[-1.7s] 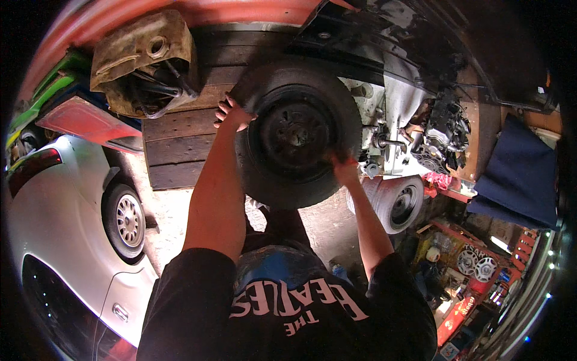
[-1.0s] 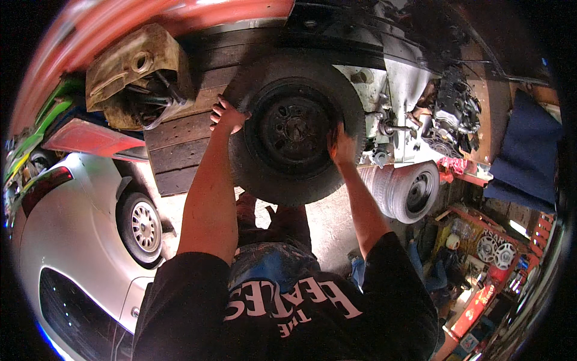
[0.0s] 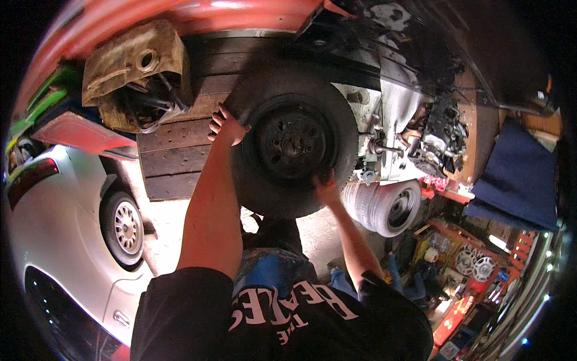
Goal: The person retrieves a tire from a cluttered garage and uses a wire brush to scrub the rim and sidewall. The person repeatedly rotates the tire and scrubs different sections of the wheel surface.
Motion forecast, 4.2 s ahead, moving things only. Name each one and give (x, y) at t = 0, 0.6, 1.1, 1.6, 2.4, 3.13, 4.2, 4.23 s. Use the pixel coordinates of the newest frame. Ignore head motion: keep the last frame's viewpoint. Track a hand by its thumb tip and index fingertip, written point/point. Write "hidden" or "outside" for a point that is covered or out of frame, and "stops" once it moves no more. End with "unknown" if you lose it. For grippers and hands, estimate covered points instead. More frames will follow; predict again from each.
wire brush with orange handle: (324, 179) (316, 110) (321, 97) (322, 102) (332, 104) (330, 120) (337, 128) (339, 125)
right hand: (316, 174)/(327, 164) (312, 115)/(312, 105) (313, 105)/(315, 97) (314, 106)/(318, 98) (320, 109)/(324, 97) (324, 121)/(327, 113) (327, 130)/(328, 118) (328, 126)/(329, 114)

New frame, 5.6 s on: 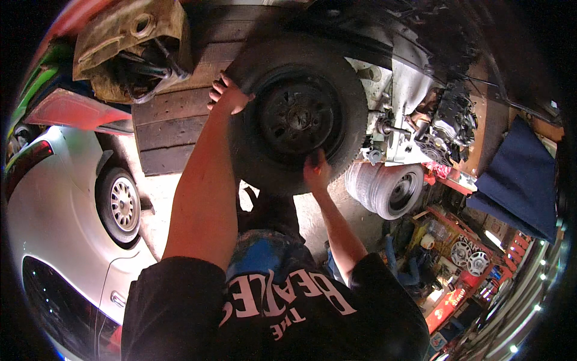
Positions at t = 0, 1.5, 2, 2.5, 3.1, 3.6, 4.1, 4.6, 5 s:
wire brush with orange handle: (314, 160) (311, 157) (276, 137) (270, 135) (297, 80) (293, 86) (259, 101) (264, 110) (274, 138)
right hand: (310, 155)/(317, 145) (310, 161)/(310, 157) (273, 145)/(269, 135) (266, 143)/(265, 134) (281, 81)/(290, 82) (278, 85)/(288, 78) (262, 106)/(268, 98) (261, 115)/(266, 100) (270, 144)/(269, 130)

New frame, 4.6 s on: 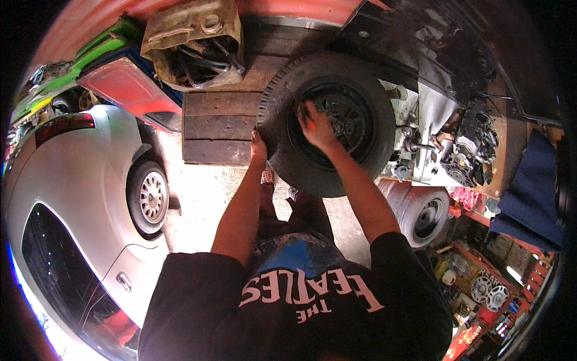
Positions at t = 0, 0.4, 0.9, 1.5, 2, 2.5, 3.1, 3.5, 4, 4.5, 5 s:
wire brush with orange handle: (305, 116) (311, 141) (311, 153) (369, 156) (376, 161) (343, 176) (310, 151) (357, 90) (335, 104) (323, 101) (318, 108)
left hand: (251, 129)/(257, 134) (256, 153)/(259, 155) (258, 155)/(264, 164) (256, 160)/(266, 171) (256, 160)/(264, 171) stops
right hand: (301, 119)/(307, 108) (307, 146)/(308, 134) (311, 159)/(310, 146) (366, 146)/(373, 140) (366, 156)/(373, 150) (343, 179)/(344, 173) (311, 159)/(311, 145) (347, 89)/(348, 87) (324, 97)/(333, 95) (314, 98)/(319, 103) (308, 103)/(314, 101)

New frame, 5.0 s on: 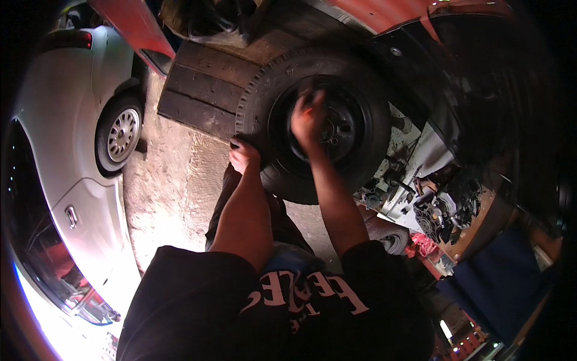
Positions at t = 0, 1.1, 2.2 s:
wire brush with orange handle: (309, 105) (366, 135) (345, 175)
right hand: (300, 96)/(308, 95) (359, 131)/(364, 118) (341, 169)/(350, 159)

